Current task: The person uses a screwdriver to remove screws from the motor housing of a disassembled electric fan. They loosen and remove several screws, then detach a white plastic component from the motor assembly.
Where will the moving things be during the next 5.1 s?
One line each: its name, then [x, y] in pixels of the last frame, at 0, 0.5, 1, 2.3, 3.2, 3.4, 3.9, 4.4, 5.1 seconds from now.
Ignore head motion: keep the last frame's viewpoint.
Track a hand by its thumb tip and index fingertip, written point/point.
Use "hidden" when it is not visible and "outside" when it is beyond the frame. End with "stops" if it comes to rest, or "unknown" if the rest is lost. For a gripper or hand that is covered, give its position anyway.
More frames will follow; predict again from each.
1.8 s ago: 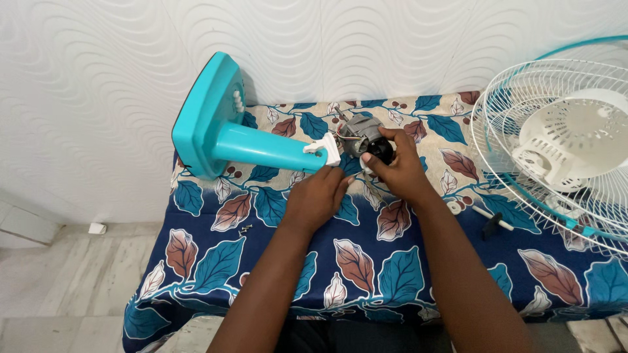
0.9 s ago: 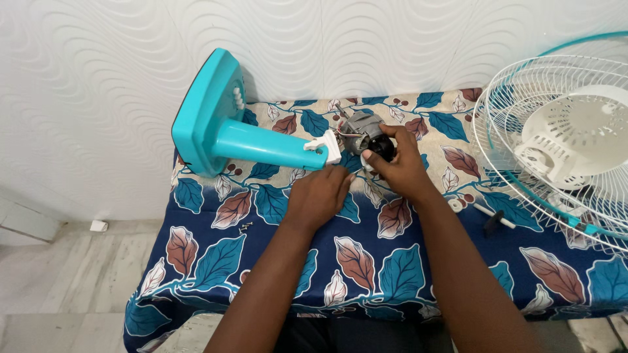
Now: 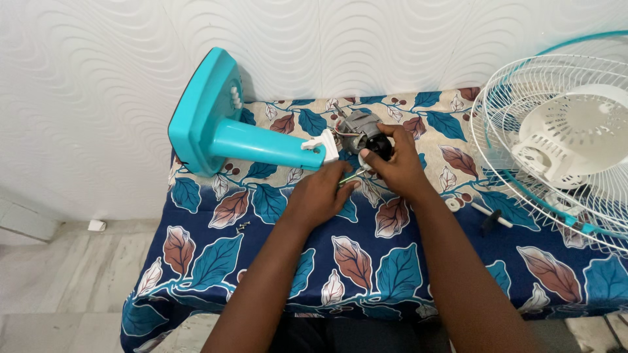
green-handled screwdriver: [348, 178] [353, 165] [351, 166] [337, 169] [200, 237] [208, 220] [327, 166] [352, 170] [355, 172]
flat metal link arm: hidden hidden hidden [367, 189] [242, 236] stops
left hand: [357, 183]/[347, 169] [357, 171]/[355, 167] [357, 172]/[351, 172] [350, 169]/[350, 172] [214, 235]/[207, 235] [224, 217]/[215, 220] [337, 167]/[330, 167] [364, 174]/[353, 162] [365, 173]/[360, 158]
right hand: [364, 154]/[379, 128] [365, 154]/[380, 129] [365, 154]/[380, 129] [366, 168]/[366, 127] [363, 170]/[369, 122] [357, 164]/[379, 118] [363, 164]/[380, 118] [380, 142]/[382, 119] [379, 141]/[381, 119]

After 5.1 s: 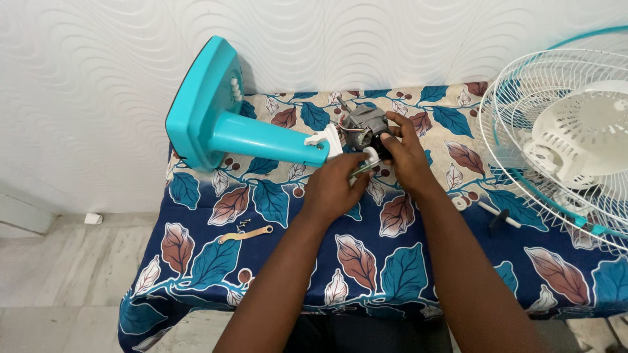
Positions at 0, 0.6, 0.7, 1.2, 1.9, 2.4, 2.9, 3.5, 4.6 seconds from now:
left hand: [371, 171]/[366, 155] [358, 174]/[352, 173] [358, 175]/[352, 173] [358, 173]/[353, 172] [357, 173]/[355, 165] [358, 167]/[347, 171] [350, 170]/[355, 163] [362, 166]/[356, 166] [367, 168]/[361, 166]

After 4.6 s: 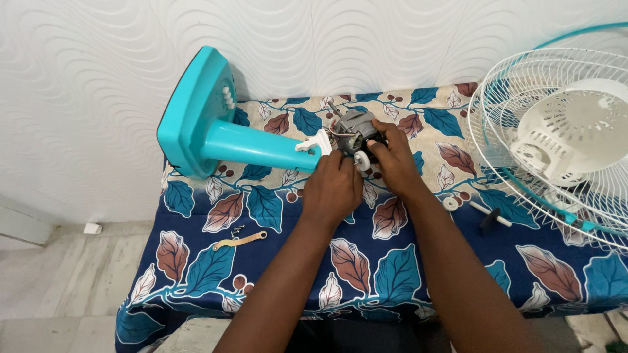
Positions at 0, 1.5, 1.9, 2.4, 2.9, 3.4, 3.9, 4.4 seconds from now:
left hand: [357, 170]/[351, 169] [370, 196]/[359, 169] [367, 203]/[362, 179] [350, 185]/[348, 176] [350, 175]/[344, 168] [348, 175]/[346, 167] [347, 175]/[348, 163] [349, 176]/[345, 172]

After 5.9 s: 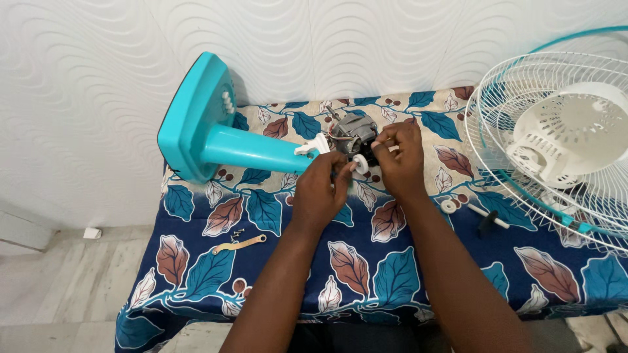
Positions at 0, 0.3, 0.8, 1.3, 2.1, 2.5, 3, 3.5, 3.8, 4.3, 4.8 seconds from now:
green-handled screwdriver: hidden hidden [374, 120] [385, 130] [391, 130] [381, 123] [383, 126] [344, 152] [331, 187] hidden hidden
left hand: [353, 166]/[341, 159] [341, 157]/[330, 152] [350, 172]/[343, 159] [336, 162]/[331, 152] [326, 164]/[297, 132] [330, 161]/[315, 138] [320, 156]/[294, 149] [321, 160]/[307, 166] [275, 149]/[255, 143] [283, 138]/[287, 142] [283, 140]/[283, 139]
right hand: [374, 146]/[379, 139] [351, 171]/[353, 162] [377, 139]/[376, 138] [362, 143]/[378, 145] [362, 142]/[371, 131] [373, 135]/[373, 140] [374, 138]/[376, 139] [343, 160]/[354, 159] [330, 193]/[336, 186] [295, 152]/[304, 137] [306, 148]/[301, 129]

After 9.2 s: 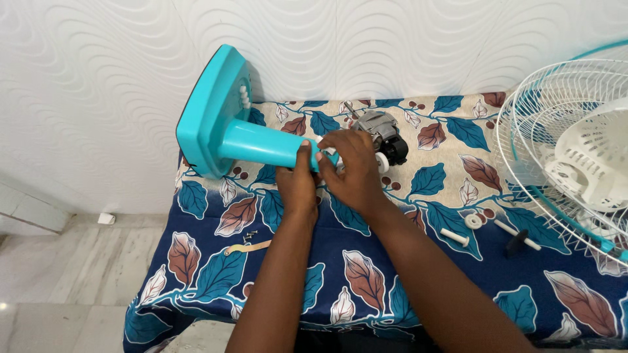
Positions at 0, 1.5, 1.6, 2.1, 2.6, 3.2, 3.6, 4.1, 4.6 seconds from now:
white plastic wing knob: [324, 145] [324, 143] [331, 137] [343, 132] [353, 127] [330, 146] [323, 156] [299, 182] [219, 233]
left hand: [305, 142]/[304, 141] [304, 142]/[303, 141] [305, 143]/[303, 141] [304, 143]/[299, 141] [303, 140]/[302, 141] [289, 141]/[301, 139] [280, 149]/[278, 155] [306, 183]/[296, 180] [226, 240]/[216, 236]
right hand: [322, 157]/[321, 141] [325, 147]/[322, 132] [332, 142]/[328, 128] [341, 138]/[342, 123] [351, 133]/[354, 121] [331, 152]/[332, 138] [327, 153]/[328, 146] [311, 174]/[307, 173] [314, 168]/[310, 164]

